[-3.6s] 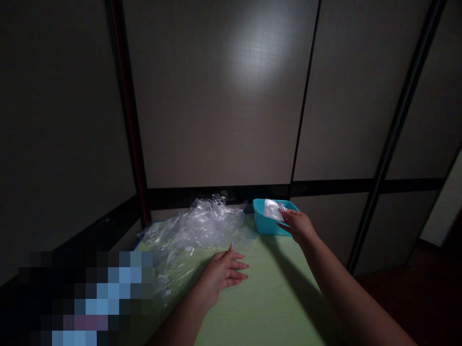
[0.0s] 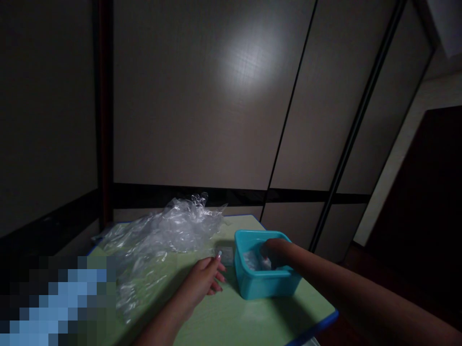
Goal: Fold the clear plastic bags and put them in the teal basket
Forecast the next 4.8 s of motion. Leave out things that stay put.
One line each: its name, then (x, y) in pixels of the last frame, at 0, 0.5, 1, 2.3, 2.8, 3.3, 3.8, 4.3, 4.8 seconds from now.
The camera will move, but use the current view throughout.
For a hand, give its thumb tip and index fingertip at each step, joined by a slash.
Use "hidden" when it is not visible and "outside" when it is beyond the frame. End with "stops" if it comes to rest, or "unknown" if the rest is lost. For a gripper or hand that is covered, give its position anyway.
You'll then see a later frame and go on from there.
teal plastic basket: (266, 266) (264, 265) (269, 243) (255, 220) stops
clear plastic bag: (225, 254) (225, 254) (210, 266) (213, 254) (215, 260) (219, 249) (217, 260) stops
left hand: (225, 251)/(224, 269) (213, 249)/(214, 262) (216, 269)/(216, 260) (195, 248)/(196, 246) (194, 247)/(196, 246) (185, 234)/(199, 237) (202, 243)/(207, 246) (198, 248)/(198, 245) (202, 249)/(203, 246)
right hand: (257, 237)/(258, 231) (265, 293)/(258, 270) (277, 245)/(267, 243) (221, 252)/(227, 245) (213, 251)/(216, 248) (232, 237)/(234, 236) (217, 245)/(223, 243) (223, 232)/(224, 241) (224, 231)/(227, 243)

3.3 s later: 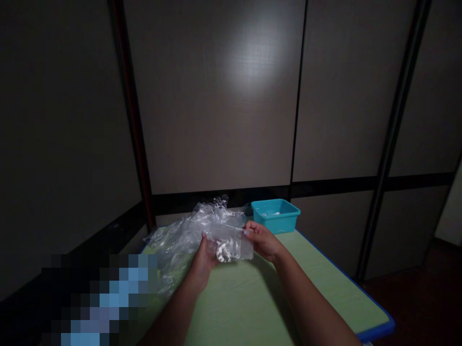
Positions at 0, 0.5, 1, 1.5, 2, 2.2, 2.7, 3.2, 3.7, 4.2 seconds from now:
clear plastic bag: (230, 244) (231, 255) (230, 250) (231, 252) (229, 255) (230, 257) (231, 257) (231, 255) (231, 260) (234, 250)
left hand: (207, 233)/(220, 236) (222, 241)/(228, 244) (221, 246)/(220, 243) (223, 246)/(224, 244) (217, 239)/(225, 243) (220, 242)/(224, 243) (222, 250)/(223, 246) (226, 249)/(228, 240) (229, 248)/(229, 240) (217, 239)/(220, 230)
right hand: (246, 233)/(250, 233) (236, 242)/(243, 241) (241, 230)/(244, 239) (242, 229)/(248, 241) (242, 231)/(245, 242) (241, 232)/(244, 243) (241, 233)/(244, 244) (238, 236)/(241, 238) (242, 228)/(230, 247) (234, 243)/(236, 245)

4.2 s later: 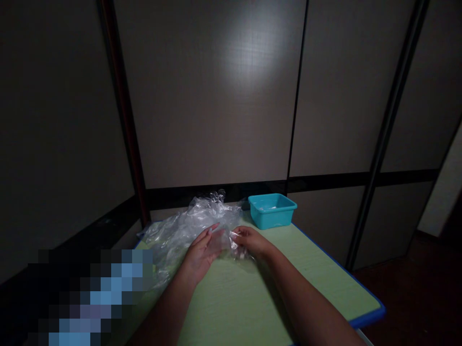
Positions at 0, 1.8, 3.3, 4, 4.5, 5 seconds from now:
clear plastic bag: (231, 243) (233, 247) (235, 253) (235, 251) (232, 256) (233, 247)
left hand: (214, 233)/(217, 224) (212, 240)/(210, 240) (230, 265)/(234, 252) (221, 239)/(227, 239) (185, 227)/(212, 227) (230, 245)/(228, 240)
right hand: (232, 237)/(233, 239) (256, 237)/(258, 232) (238, 256)/(236, 238) (249, 251)/(239, 240) (239, 261)/(232, 247) (238, 245)/(236, 246)

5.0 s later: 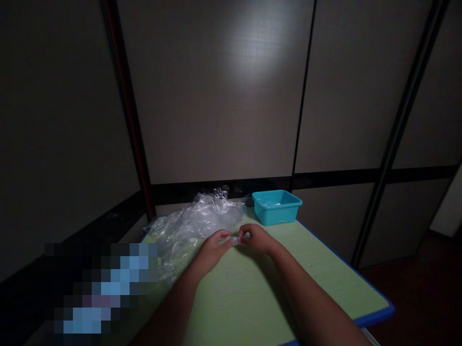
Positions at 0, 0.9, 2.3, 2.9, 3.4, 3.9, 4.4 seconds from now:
clear plastic bag: (237, 242) (236, 251) (253, 272) stops
left hand: (233, 240)/(232, 236) (216, 228)/(216, 234) (212, 243)/(208, 230) (215, 290)/(223, 273) (215, 296)/(222, 272) (218, 295)/(224, 267) (220, 299)/(224, 269)
right hand: (242, 240)/(240, 241) (245, 230)/(245, 226) (252, 287)/(233, 238) (237, 269)/(220, 256) (236, 273)/(218, 264) (233, 267)/(218, 253) (232, 273)/(218, 261)

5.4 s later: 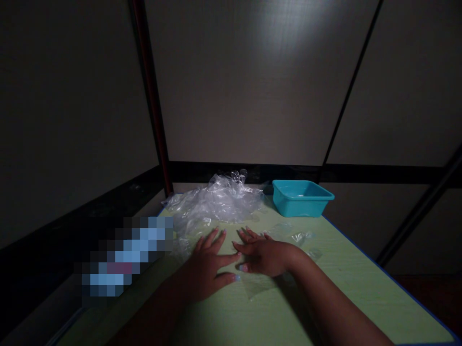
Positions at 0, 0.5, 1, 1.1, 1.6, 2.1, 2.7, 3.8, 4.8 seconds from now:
left hand: (234, 279)/(241, 255) (235, 279)/(241, 257) (229, 262)/(232, 246) (230, 264)/(234, 246) (230, 260)/(235, 254) (229, 264)/(237, 257) (228, 263)/(235, 257) (228, 259)/(233, 248) (227, 264)/(235, 245)

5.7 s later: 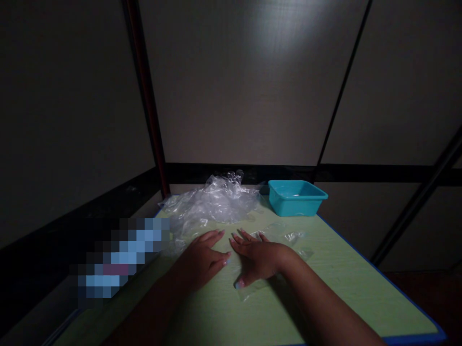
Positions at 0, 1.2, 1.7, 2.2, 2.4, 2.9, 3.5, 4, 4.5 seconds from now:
left hand: (224, 261)/(232, 257) (224, 268)/(232, 255) (224, 268)/(232, 256) (225, 275)/(232, 254) (225, 275)/(232, 256) (224, 274)/(232, 253) (226, 276)/(232, 255) (227, 276)/(233, 256) (222, 258)/(225, 258)
right hand: (241, 291)/(229, 239) (235, 289)/(227, 240) (232, 287)/(226, 241) (234, 287)/(224, 241) (233, 287)/(222, 245) (234, 277)/(224, 239) (230, 283)/(222, 244) (226, 283)/(221, 245) (225, 284)/(221, 244)

